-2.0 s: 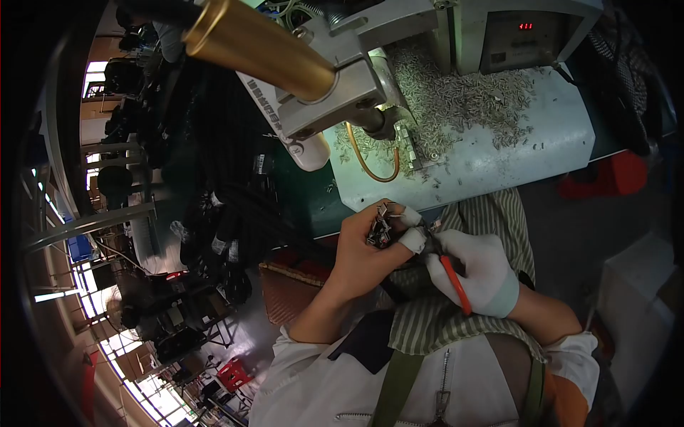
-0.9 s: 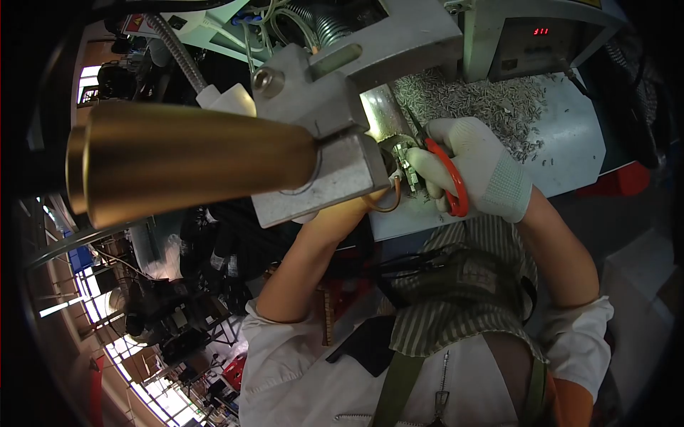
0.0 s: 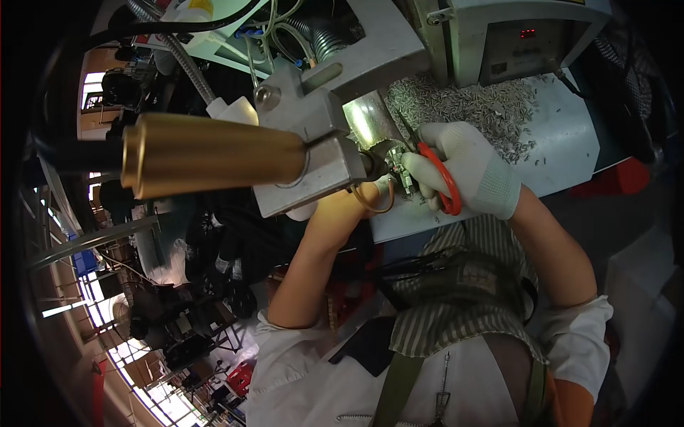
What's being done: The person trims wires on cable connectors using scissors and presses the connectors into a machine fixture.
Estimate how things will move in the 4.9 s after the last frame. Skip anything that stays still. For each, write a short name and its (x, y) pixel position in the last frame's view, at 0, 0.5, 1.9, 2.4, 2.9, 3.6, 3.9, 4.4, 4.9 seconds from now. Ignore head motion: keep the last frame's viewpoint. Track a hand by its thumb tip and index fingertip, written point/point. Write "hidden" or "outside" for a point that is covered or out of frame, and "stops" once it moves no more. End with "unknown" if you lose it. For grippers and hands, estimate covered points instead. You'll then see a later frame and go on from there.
red-handled scissors: (431, 156) (447, 265) (448, 294) (439, 280) (438, 167) (429, 153) (430, 156) (463, 252) (460, 258)
bundle of black cables with connectors: (363, 265) (399, 271) (406, 294) (379, 256) (360, 267) (359, 259) (361, 261) (380, 262) (382, 276)
left hand: (380, 174)/(376, 170) (412, 283)/(419, 255) (418, 279)/(412, 262) (414, 256)/(400, 242) (379, 176)/(376, 172) (373, 174)/(373, 170) (384, 176)/(376, 168) (398, 274)/(402, 248) (419, 277)/(405, 251)
right hand: (406, 164)/(427, 178) (433, 255)/(451, 236) (432, 293)/(438, 279) (435, 270)/(434, 254) (418, 169)/(428, 184) (407, 163)/(424, 175) (411, 170)/(427, 177) (439, 252)/(454, 229) (433, 273)/(438, 271)

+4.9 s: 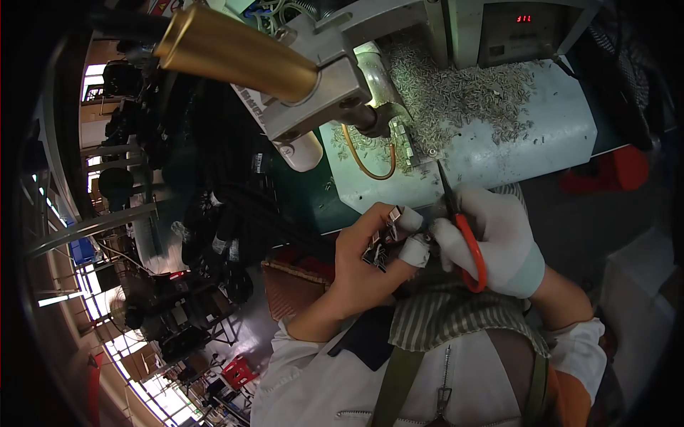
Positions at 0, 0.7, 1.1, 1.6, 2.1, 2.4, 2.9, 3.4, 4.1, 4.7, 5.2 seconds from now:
red-handled scissors: (463, 224) (450, 262) (444, 256) (470, 163) (430, 126) (430, 125) (433, 137) (463, 261) (460, 249) (475, 230) (452, 246)
bundle of black cables with connectors: (383, 243) (380, 249) (379, 226) (361, 233) (358, 231) (360, 231) (362, 237) (367, 229) (389, 244) (412, 259) (377, 240)
left hand: (421, 247)/(407, 219) (418, 248)/(406, 222) (413, 228)/(401, 214) (379, 165)/(369, 168) (386, 149)/(380, 135) (383, 151)/(381, 143) (380, 169)/(381, 157) (392, 249)/(390, 228) (415, 260)/(415, 238) (422, 270)/(428, 237) (414, 238)/(398, 219)
right hand: (436, 239)/(441, 239) (436, 265)/(436, 254) (437, 247)/(435, 230) (450, 164)/(462, 184) (408, 133)/(422, 145) (407, 135)/(422, 145) (415, 143)/(429, 152) (444, 274)/(476, 279) (439, 263)/(455, 249) (446, 238)/(460, 240) (443, 228)/(450, 208)

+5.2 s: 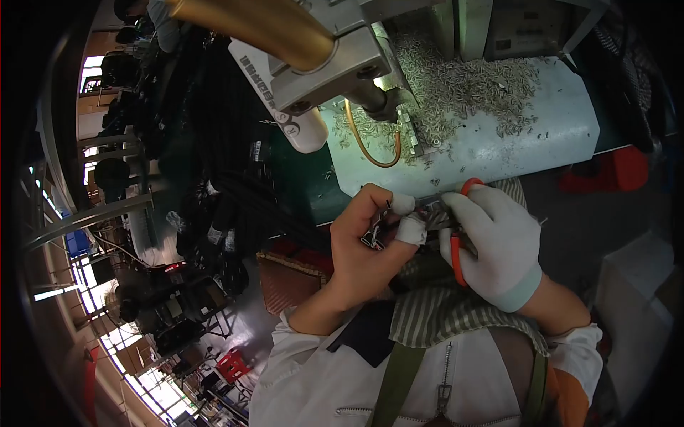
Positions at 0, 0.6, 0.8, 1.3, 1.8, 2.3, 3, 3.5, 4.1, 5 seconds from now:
red-handled scissors: (457, 237) (454, 255) (444, 243) (449, 245) (439, 120) (433, 115) (435, 119) (502, 206) (488, 221) (447, 234)
bundle of black cables with connectors: (381, 230) (391, 236) (393, 232) (382, 216) (352, 225) (354, 220) (358, 224) (371, 229) (409, 241) (373, 233)
left hand: (418, 228)/(401, 208) (426, 232)/(405, 204) (428, 229)/(406, 204) (411, 219)/(401, 209) (386, 136)/(381, 135) (381, 146)/(373, 146) (390, 136)/(384, 131) (394, 219)/(396, 211) (424, 257)/(420, 216) (410, 226)/(389, 207)
right hand: (448, 218)/(456, 198) (438, 258)/(445, 248) (447, 232)/(447, 210) (436, 242)/(443, 240) (422, 123)/(439, 136) (416, 129)/(431, 133) (417, 129)/(431, 137) (490, 198)/(496, 163) (465, 225)/(476, 237) (445, 230)/(439, 194)

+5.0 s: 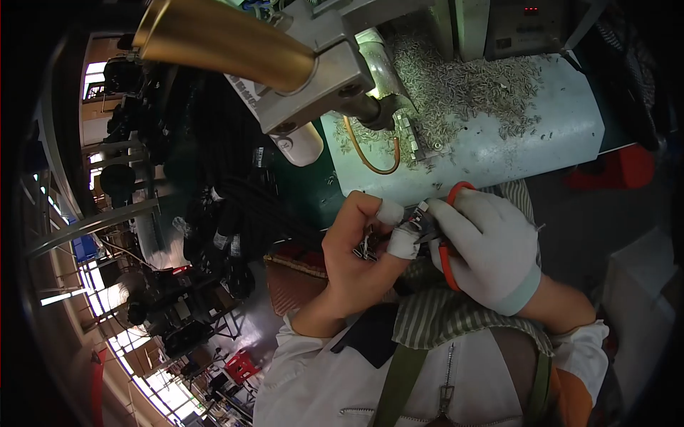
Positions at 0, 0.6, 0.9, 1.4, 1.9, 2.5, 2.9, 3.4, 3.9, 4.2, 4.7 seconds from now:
red-handled scissors: (447, 241) (450, 256) (452, 258) (442, 247) (479, 170) (435, 120) (434, 119) (433, 121) (472, 220) (456, 236) (493, 233)
bundle of black cables with connectors: (373, 241) (387, 247) (404, 263) (378, 229) (356, 231) (357, 230) (360, 233) (361, 232) (367, 237) (381, 247) (433, 270)
left hand: (410, 233)/(389, 214) (428, 236)/(410, 212) (428, 247)/(416, 226) (417, 225)/(406, 209) (377, 158)/(382, 166) (339, 134)/(360, 127) (355, 146)/(366, 143) (379, 146)/(380, 134) (334, 200)/(384, 196) (385, 249)/(406, 221) (431, 273)/(441, 241)
right hand: (445, 237)/(438, 202) (450, 250)/(443, 214) (437, 258)/(440, 234) (440, 237)/(434, 212) (459, 173)/(472, 192) (415, 129)/(434, 140) (414, 130)/(438, 143) (416, 134)/(434, 140) (456, 221)/(459, 196) (436, 243)/(440, 223) (474, 251)/(480, 263)

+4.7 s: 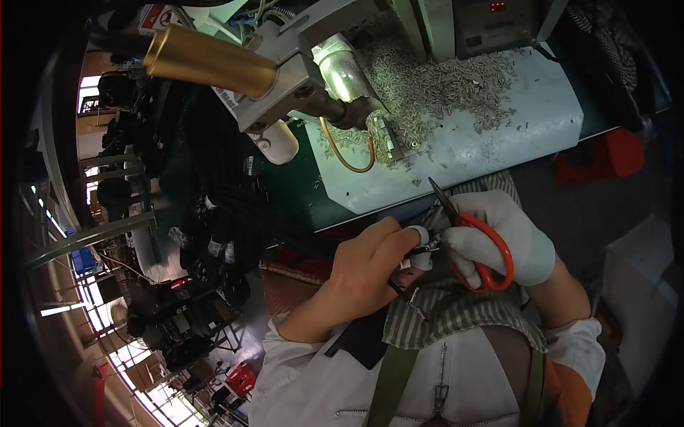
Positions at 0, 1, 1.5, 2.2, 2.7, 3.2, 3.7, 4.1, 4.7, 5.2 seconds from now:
red-handled scissors: (468, 221) (443, 253) (434, 238) (430, 150) (411, 117) (408, 116) (407, 115) (463, 155) (453, 223) (453, 245)
bundle of black cables with connectors: (413, 260) (366, 230) (381, 226) (343, 228) (343, 224) (344, 219) (343, 226) (336, 221) (394, 253) (367, 240)
left hand: (413, 266)/(418, 232) (407, 226)/(389, 208) (410, 217)/(398, 200) (359, 154)/(356, 150) (363, 142)/(354, 138) (348, 140)/(349, 143) (343, 147)/(345, 145) (320, 170)/(332, 167) (406, 270)/(407, 230) (395, 240)/(383, 211)
right hand: (450, 239)/(458, 251) (435, 254)/(432, 231) (436, 228)/(429, 201) (413, 154)/(430, 171) (390, 123)/(403, 138) (388, 128)/(405, 139) (388, 126)/(404, 138) (434, 163)/(457, 162) (430, 229)/(433, 220) (452, 225)/(449, 205)

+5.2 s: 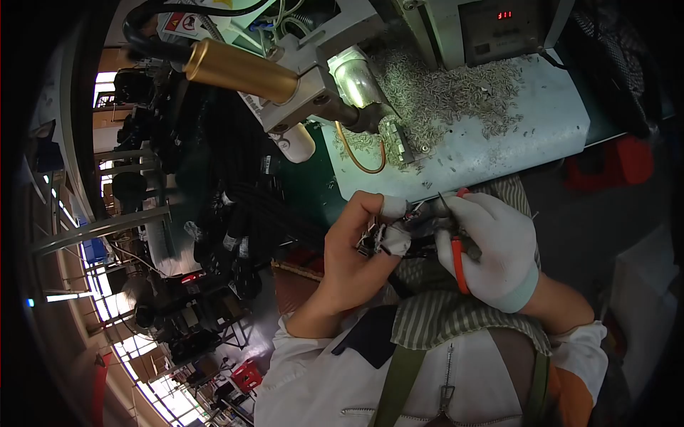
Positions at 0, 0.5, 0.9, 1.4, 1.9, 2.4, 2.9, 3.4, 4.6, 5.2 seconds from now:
red-handled scissors: (456, 243) (452, 224) (447, 244) (459, 227) (425, 250) (424, 242) (456, 210) (417, 123) (442, 160) (492, 243)
bundle of black cables with connectors: (376, 237) (390, 264) (398, 269) (383, 263) (352, 247) (357, 236) (350, 233) (350, 224) (357, 216) (421, 240)
left hand: (403, 238)/(392, 210) (413, 269)/(401, 221) (407, 259)/(404, 223) (414, 270)/(405, 233) (395, 230)/(367, 208) (397, 223)/(378, 203) (363, 193)/(362, 189) (382, 139)/(384, 139) (343, 159)/(354, 161) (410, 238)/(418, 206)
right hand: (456, 225)/(453, 206) (436, 233)/(437, 254) (431, 251)/(445, 262) (438, 245)/(439, 252) (418, 240)/(417, 222) (413, 233)/(415, 213) (439, 207)/(451, 210) (399, 130)/(414, 142) (425, 162)/(444, 163) (468, 256)/(477, 268)

